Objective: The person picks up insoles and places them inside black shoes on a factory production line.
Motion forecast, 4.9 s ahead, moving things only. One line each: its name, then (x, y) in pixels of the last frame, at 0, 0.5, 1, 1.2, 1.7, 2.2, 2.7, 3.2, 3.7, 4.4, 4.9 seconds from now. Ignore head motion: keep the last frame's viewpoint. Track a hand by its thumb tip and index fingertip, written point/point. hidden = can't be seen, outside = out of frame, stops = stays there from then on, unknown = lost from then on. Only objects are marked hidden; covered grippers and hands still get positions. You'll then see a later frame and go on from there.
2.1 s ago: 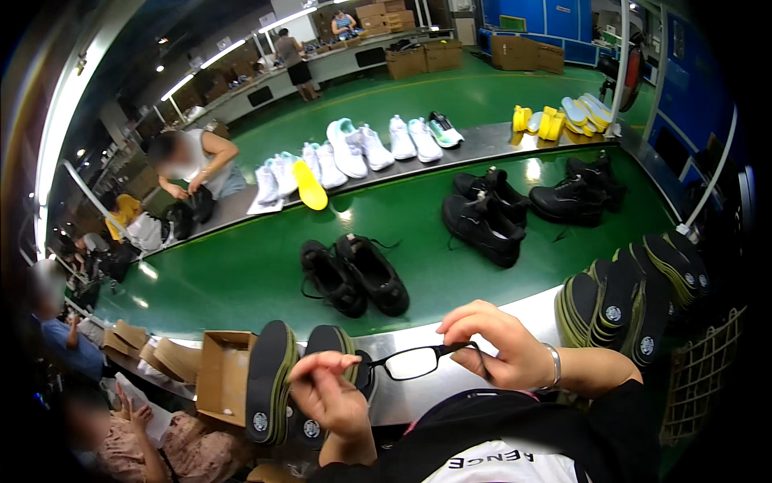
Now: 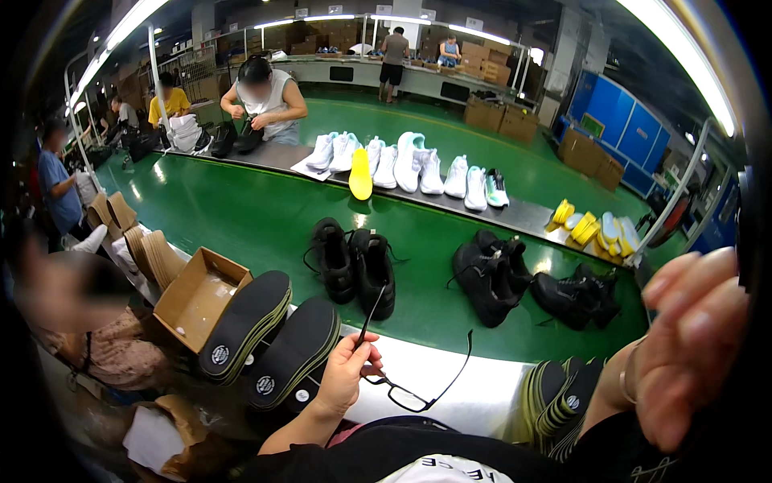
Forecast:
black-framed eyeglasses: (398, 389) (400, 380) (402, 371) (403, 367) (402, 385) (435, 360) (474, 353) (509, 386) (545, 381) hidden hidden
left hand: (367, 344)/(375, 340) (359, 351)/(361, 346) (378, 340)/(380, 338) (379, 339)/(384, 331) (384, 350)/(387, 341) (402, 321)/(411, 317) (425, 321)/(441, 313) (411, 413)/(434, 385) (470, 434)/(488, 393) (453, 417)/(484, 390) (415, 341)/(419, 341)

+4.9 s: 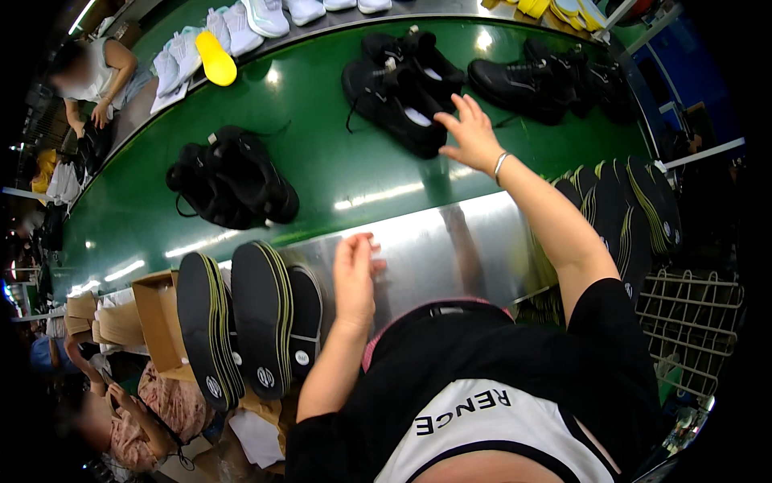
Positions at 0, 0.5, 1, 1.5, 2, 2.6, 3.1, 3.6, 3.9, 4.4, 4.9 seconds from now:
black lace-up shoe: (392, 109) (379, 93) (434, 231) (437, 256) (414, 246) (414, 253) (430, 298) (430, 298) (430, 298) (422, 240) (403, 240)
black lace-up shoe: (417, 65) (413, 63) (473, 194) (474, 201) stops
black and yellow-green insole: hidden hidden hidden (600, 218) (593, 219) (523, 168) (418, 232) (426, 218) (435, 246) (454, 267) (443, 270)
left hand: (362, 242)/(369, 235) (372, 265)/(373, 262) (444, 237)/(413, 192) (434, 198)/(425, 186) (424, 185)/(422, 186) (431, 186)/(424, 176) (348, 192)/(358, 174) (385, 225)/(403, 183) (431, 231)/(424, 193) (426, 214)/(412, 205) (396, 209)/(382, 203)
right hand: (446, 149)/(440, 117) (436, 139)/(434, 117) (457, 295)/(467, 264) (596, 218)/(616, 217) (593, 203)/(616, 203) (547, 239)/(559, 206) (457, 286)/(472, 258) (472, 266)/(482, 242) (473, 274)/(473, 264) (484, 292)/(493, 285) (472, 303)/(481, 277)

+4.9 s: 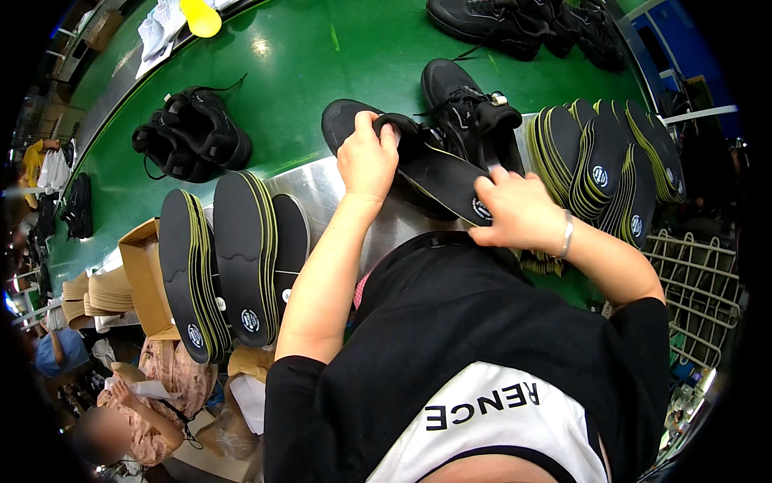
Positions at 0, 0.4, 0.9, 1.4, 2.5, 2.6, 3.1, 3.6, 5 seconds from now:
black lace-up shoe: (398, 157) (401, 161) (390, 151) (397, 158) (341, 169) (336, 153) stops
black lace-up shoe: (472, 118) (472, 118) (472, 118) (472, 118) (472, 136) (483, 144) (448, 141) (448, 138) (496, 206)
black and yellow-green insole: (444, 181) (427, 171) hidden hidden hidden hidden (357, 184) stops
black and yellow-green insole: hidden hidden hidden hidden hidden hidden hidden (633, 203) (492, 135)
left hand: (389, 125)/(374, 120) (389, 127)/(375, 121) (382, 130)/(369, 123) (389, 129)/(374, 123) (361, 119)/(348, 112) (419, 129)/(410, 114) (471, 208)/(468, 185) (476, 212)/(473, 189) (485, 154)/(485, 106)
right hand: (477, 223)/(485, 196) (446, 196)/(452, 192) (419, 196)/(414, 192) (433, 194)/(427, 188) (511, 182)/(516, 167) (503, 196)/(509, 179) (598, 163)/(607, 150) (630, 185)/(649, 191) (492, 192)/(506, 166)

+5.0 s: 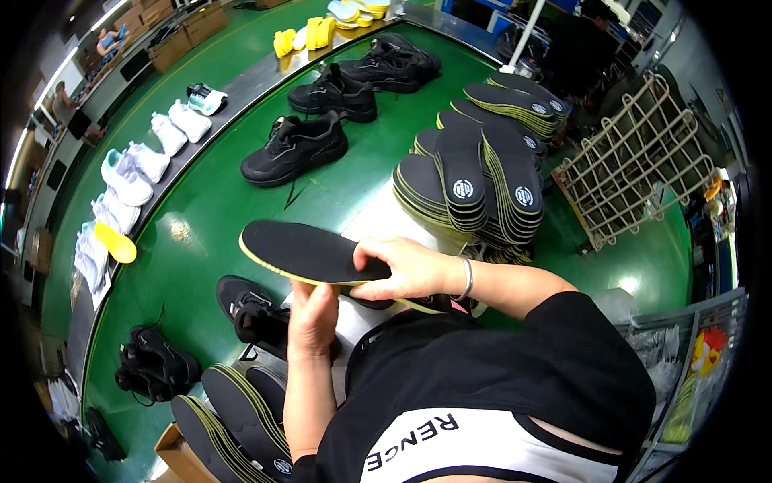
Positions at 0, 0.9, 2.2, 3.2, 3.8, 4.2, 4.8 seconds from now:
black lace-up shoe: (259, 316) (259, 316) (259, 316) (259, 316) (251, 317) (176, 313) (180, 329)
black lace-up shoe: (374, 299) (337, 259) (341, 267) (341, 272) (288, 287) (218, 280) (199, 295)
black lace-up shoe: (294, 150) (294, 150) (294, 150) (294, 150) (294, 150) (294, 150) (269, 182)
black and yellow-green insole: (332, 257) (379, 281) hidden (379, 266) (318, 309) (230, 284) (214, 288)
left hand: (328, 282)/(316, 239) (320, 251)/(310, 243) (330, 249)/(320, 245) (333, 247)/(321, 243) (295, 305)/(275, 324) (199, 290)/(196, 305) (293, 286)/(280, 281)
right hand: (361, 295)/(364, 265) (373, 288)/(373, 281) (378, 276)/(378, 273) (417, 296)/(412, 281) (340, 346)/(337, 331) (310, 225)/(298, 209) (323, 172)/(323, 166)

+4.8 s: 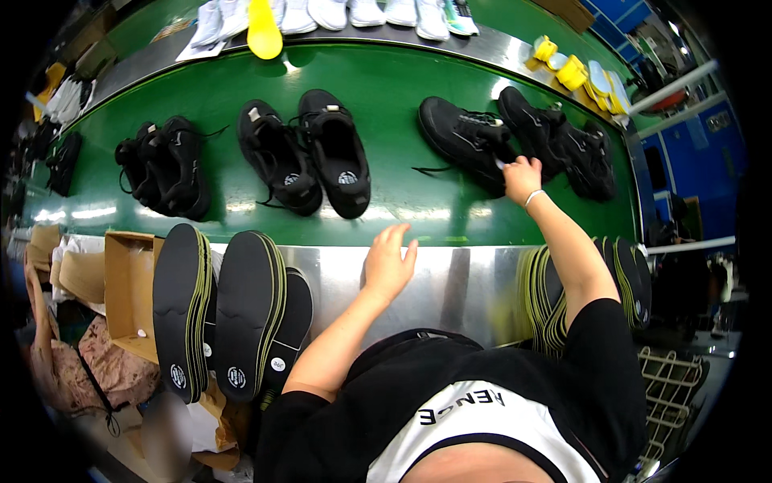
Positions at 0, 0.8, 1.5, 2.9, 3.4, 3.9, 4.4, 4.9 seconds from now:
black lace-up shoe: (468, 142) (454, 273) (449, 274) (519, 287) (519, 287) (519, 287) (472, 297) (436, 278)
black and yellow-green insole: hidden hidden hidden (530, 271) (517, 252) (493, 291) (525, 336) (502, 317)
left hand: (415, 244)/(406, 227) (468, 280)/(472, 255) (456, 235)/(454, 228) (505, 287)/(508, 258) (507, 297)/(507, 255) (493, 277)/(501, 241) (475, 270)/(468, 235) (479, 252)/(465, 252)
right hand: (506, 184)/(509, 179) (476, 298)/(488, 283) (475, 244)/(464, 244) (508, 359)/(525, 336) (499, 312)/(527, 268) (487, 332)/(492, 318) (532, 362)/(543, 361) (455, 302)/(461, 290)

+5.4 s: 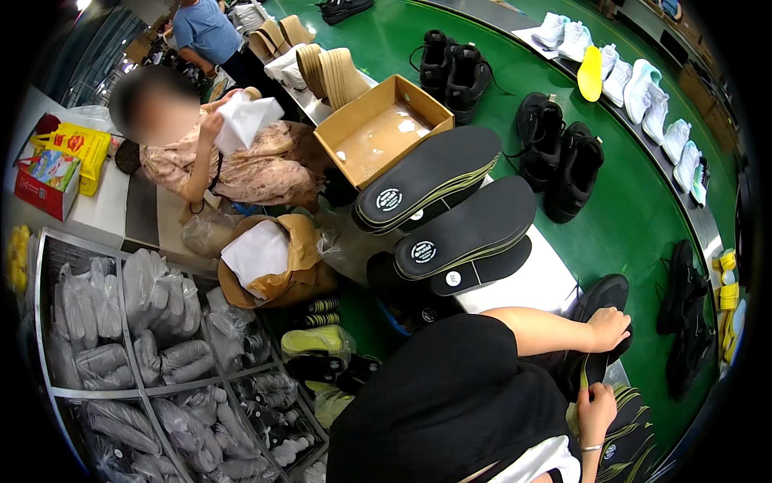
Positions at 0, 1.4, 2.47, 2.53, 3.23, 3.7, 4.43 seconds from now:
right hand: (586, 390)/(591, 397) (586, 360)/(589, 358) (584, 369)/(587, 369) (583, 374)/(587, 373) (592, 362)/(590, 356) (585, 360)/(581, 341) (578, 349)/(581, 333)

